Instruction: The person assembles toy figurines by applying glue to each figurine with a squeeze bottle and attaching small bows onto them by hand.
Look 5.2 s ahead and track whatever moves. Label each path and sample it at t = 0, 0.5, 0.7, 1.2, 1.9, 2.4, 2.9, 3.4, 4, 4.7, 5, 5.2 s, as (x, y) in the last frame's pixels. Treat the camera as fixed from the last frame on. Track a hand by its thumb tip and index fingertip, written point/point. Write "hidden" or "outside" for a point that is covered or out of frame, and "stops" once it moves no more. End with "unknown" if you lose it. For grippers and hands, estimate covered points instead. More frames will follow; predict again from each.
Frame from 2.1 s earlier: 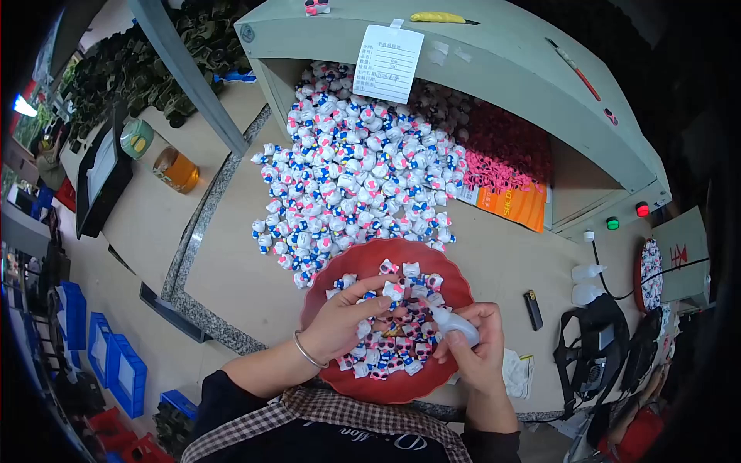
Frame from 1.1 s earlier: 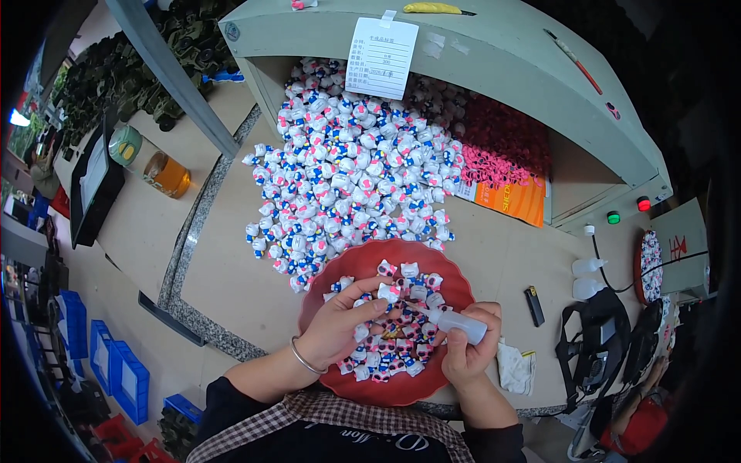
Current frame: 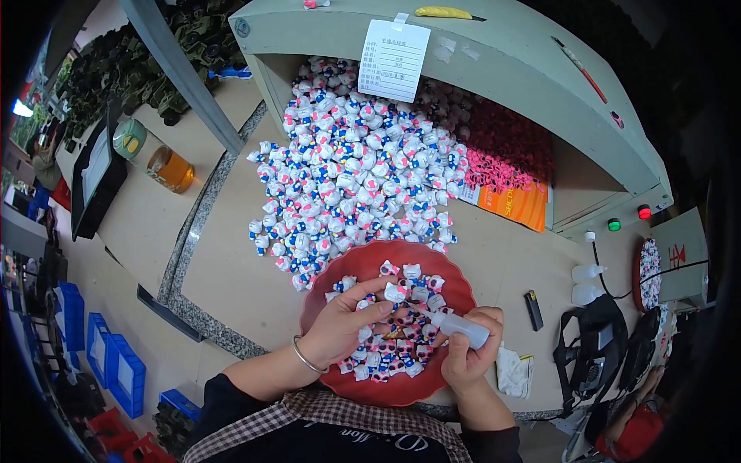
translucent glue squeeze bottle: (461, 329) (457, 329) (454, 331) (483, 308) (481, 182) (517, 173) (505, 196) (493, 192) (492, 291) (459, 319) (469, 315) (455, 332)
white cat figurine: (395, 294) (399, 300) (398, 299) (397, 297) (391, 295) (391, 297) (394, 300) (395, 302) (409, 321) (414, 339) (413, 322) (413, 321)
white cat figurine: (365, 304) (369, 310) (367, 308) (367, 307) (361, 305) (362, 305) (365, 308) (366, 308) (377, 322) (380, 343) (379, 331) (379, 329)
small pink bow: hidden hidden hidden hidden hidden hidden hidden hidden (458, 285) (423, 310) (435, 311) (420, 333)
left hand: (384, 305)/(392, 280) (393, 313)/(400, 285) (392, 314)/(399, 285) (391, 309)/(397, 284) (382, 307)/(387, 280) (382, 308)/(390, 283) (384, 311)/(393, 286) (385, 311)/(394, 287) (398, 328)/(413, 302) (401, 350)/(419, 325) (405, 339)/(420, 312) (404, 334)/(415, 305)
right hand: (453, 333)/(469, 317) (449, 333)/(465, 318) (445, 335)/(461, 319) (487, 320)/(497, 305) (481, 189)/(482, 176) (510, 180)/(511, 164) (497, 200)/(505, 193) (489, 197)/(498, 190) (461, 297)/(468, 290) (430, 316)/(435, 316) (439, 316)/(444, 314) (426, 337)/(432, 335)

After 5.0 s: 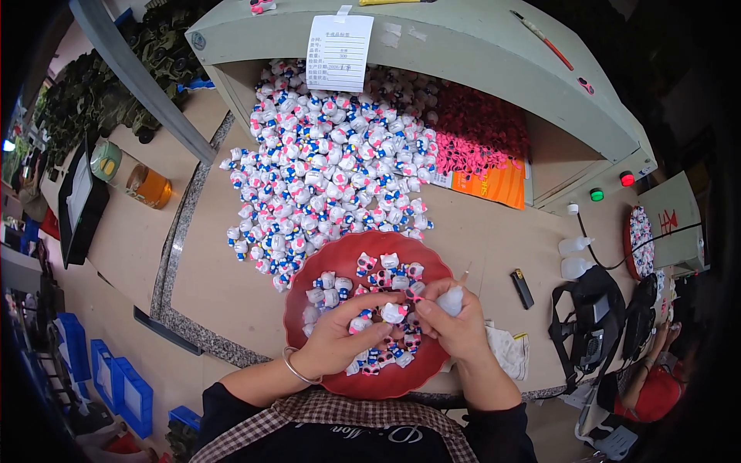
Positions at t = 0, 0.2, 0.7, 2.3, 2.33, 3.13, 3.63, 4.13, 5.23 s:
translucent glue squeeze bottle: (450, 300) (437, 319) (427, 315) (452, 293) (460, 296) (445, 316) (444, 316) (451, 315) (443, 317)
white cat figurine: (360, 324) (361, 322) (355, 319) (371, 296) (373, 297) (374, 290) (373, 291) (369, 288) (377, 295)
small pink bow: (416, 299) (403, 323) (391, 319) hidden hidden hidden hidden hidden hidden
left hand: (387, 330)/(399, 301) (386, 325)/(394, 295) (381, 322)/(390, 300) (365, 299)/(381, 280) (365, 299)/(381, 281) (369, 302)/(374, 272) (370, 303)/(374, 273) (367, 300)/(371, 271) (375, 309)/(377, 276)
right hand: (420, 303)/(426, 301) (409, 326)/(415, 324) (396, 320)/(402, 312) (444, 302)/(445, 276) (451, 307)/(452, 282) (444, 321)/(451, 303) (443, 323)/(451, 304) (448, 320)/(456, 303) (439, 323)/(449, 305)

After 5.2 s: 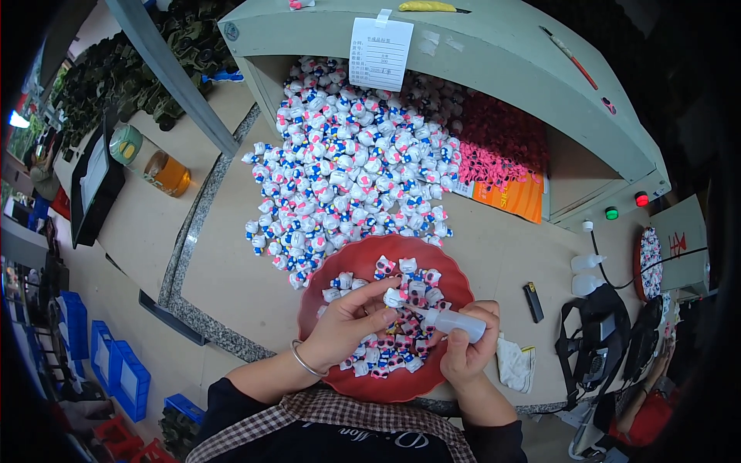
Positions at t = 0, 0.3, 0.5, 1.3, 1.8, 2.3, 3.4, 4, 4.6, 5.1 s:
translucent glue squeeze bottle: (457, 324) (454, 326) (461, 325) (492, 358) (465, 345) (525, 365) (503, 255) (456, 314) (447, 320) (439, 320)
white cat figurine: (394, 299) (392, 297) (390, 296) (393, 292) (395, 298) (395, 299) (396, 305) (412, 331) (409, 315) (401, 312)
small pink bow: hidden hidden hidden hidden hidden hidden (475, 242) (417, 304) (413, 322) (403, 319)
white rag with yellow edge: (515, 365) (515, 365) (515, 365) (515, 365) (476, 289) (485, 308) (507, 321) stops
white rag: hidden hidden hidden (474, 349) (434, 316) (459, 365) (453, 405) stops
left hand: (391, 312)/(395, 280) (391, 313)/(394, 279) (390, 312)/(392, 279) (380, 299)/(396, 276) (383, 306)/(397, 283) (384, 305)/(398, 282) (390, 314)/(404, 292) (401, 345)/(415, 316) (399, 330)/(407, 299) (394, 321)/(404, 300)
right hand: (454, 329)/(463, 312) (452, 331)/(461, 315) (454, 330)/(464, 314) (484, 353)/(491, 343) (453, 321)/(457, 312) (492, 362)/(491, 350) (475, 254)/(480, 249) (426, 311)/(430, 308) (416, 327)/(424, 322) (407, 322)/(415, 311)

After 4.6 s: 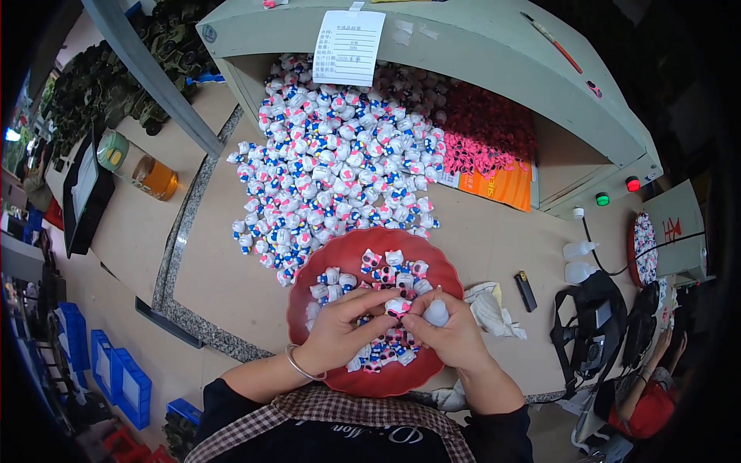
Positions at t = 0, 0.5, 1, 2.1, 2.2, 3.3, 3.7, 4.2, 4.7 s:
translucent glue squeeze bottle: (437, 313) (429, 313) (465, 298) (433, 300) (442, 299) (452, 317) stops
white cat figurine: hidden hidden (345, 322) (392, 304) (391, 305) (382, 288) (382, 288) (382, 289) (387, 291)
left hand: (388, 323)/(395, 293) (383, 315)/(392, 294) (359, 288)/(374, 277) (382, 310)/(396, 286) (380, 308)/(395, 286) (371, 295)/(383, 272) (369, 295)/(383, 273) (369, 295)/(380, 271) (379, 305)/(386, 275)
right hand: (405, 321)/(413, 315) (396, 315)/(404, 304) (443, 302)/(453, 277) (439, 306)/(435, 283) (442, 303)/(438, 282) (442, 321)/(453, 306) stops

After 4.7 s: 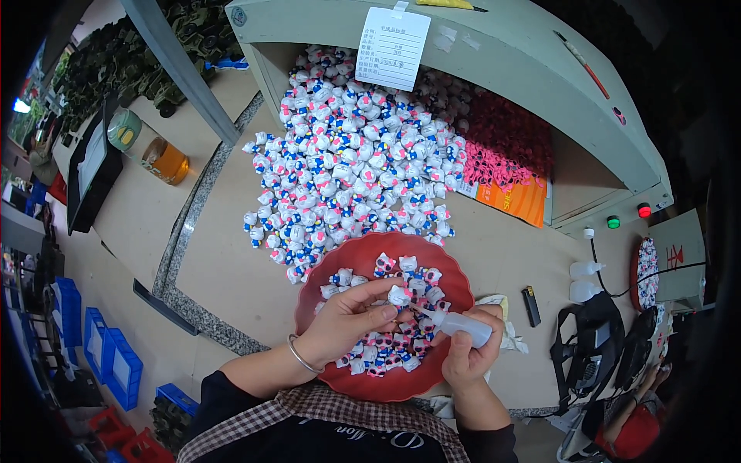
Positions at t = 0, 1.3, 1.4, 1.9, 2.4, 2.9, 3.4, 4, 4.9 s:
translucent glue squeeze bottle: (464, 328) (513, 280) (526, 259) (507, 198) (459, 319) (460, 322) (466, 326) (442, 319) (451, 325)
white cat figurine: (399, 296) (397, 297) (396, 298) (398, 301) (406, 315) (408, 324) (403, 308) (402, 312) (406, 319)
small pink bow: hidden hidden hidden hidden (431, 302) (423, 304) (425, 316) (405, 318) hidden
left hand: (390, 311)/(399, 280) (388, 312)/(396, 282) (387, 311)/(395, 281) (387, 311)/(397, 283) (395, 329)/(413, 299) (394, 338)/(413, 308) (394, 325)/(407, 295) (395, 324)/(406, 298) (395, 330)/(409, 301)
right hand: (457, 331)/(468, 316) (499, 284)/(512, 267) (503, 247)/(513, 240) (493, 200)/(498, 200) (432, 307)/(435, 296) (434, 309)/(432, 302) (436, 322)/(436, 317) (413, 325)/(418, 315) (422, 322)/(428, 297)

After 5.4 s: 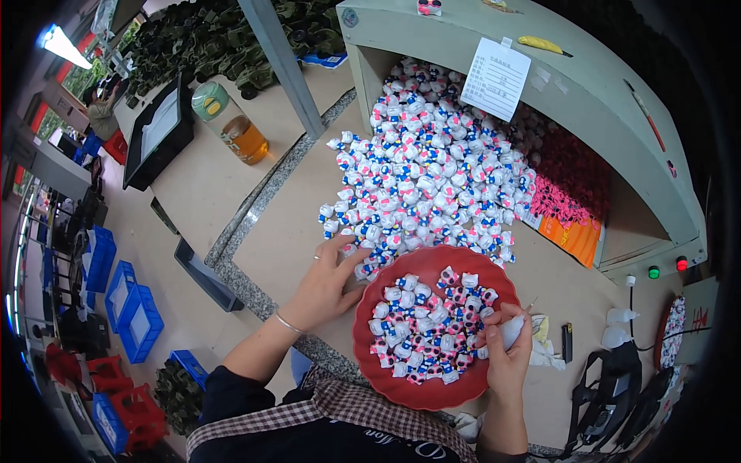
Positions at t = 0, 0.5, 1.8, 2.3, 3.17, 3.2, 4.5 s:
translucent glue squeeze bottle: (511, 331) (509, 326) (543, 302) (538, 312) (508, 338) stops
white cat figurine: hidden hidden (414, 289) (466, 291) (453, 293) stops
left hand: (360, 284)/(365, 252) (368, 276)/(367, 253) (417, 256)/(437, 251) (463, 292)/(476, 285) (443, 297)/(456, 280) stops
right hand: (490, 329)/(503, 307) (489, 323)/(499, 302) (524, 302)/(536, 282) (531, 310)/(539, 291) (506, 343)/(519, 330) (505, 342)/(518, 330) (495, 344)/(510, 333)

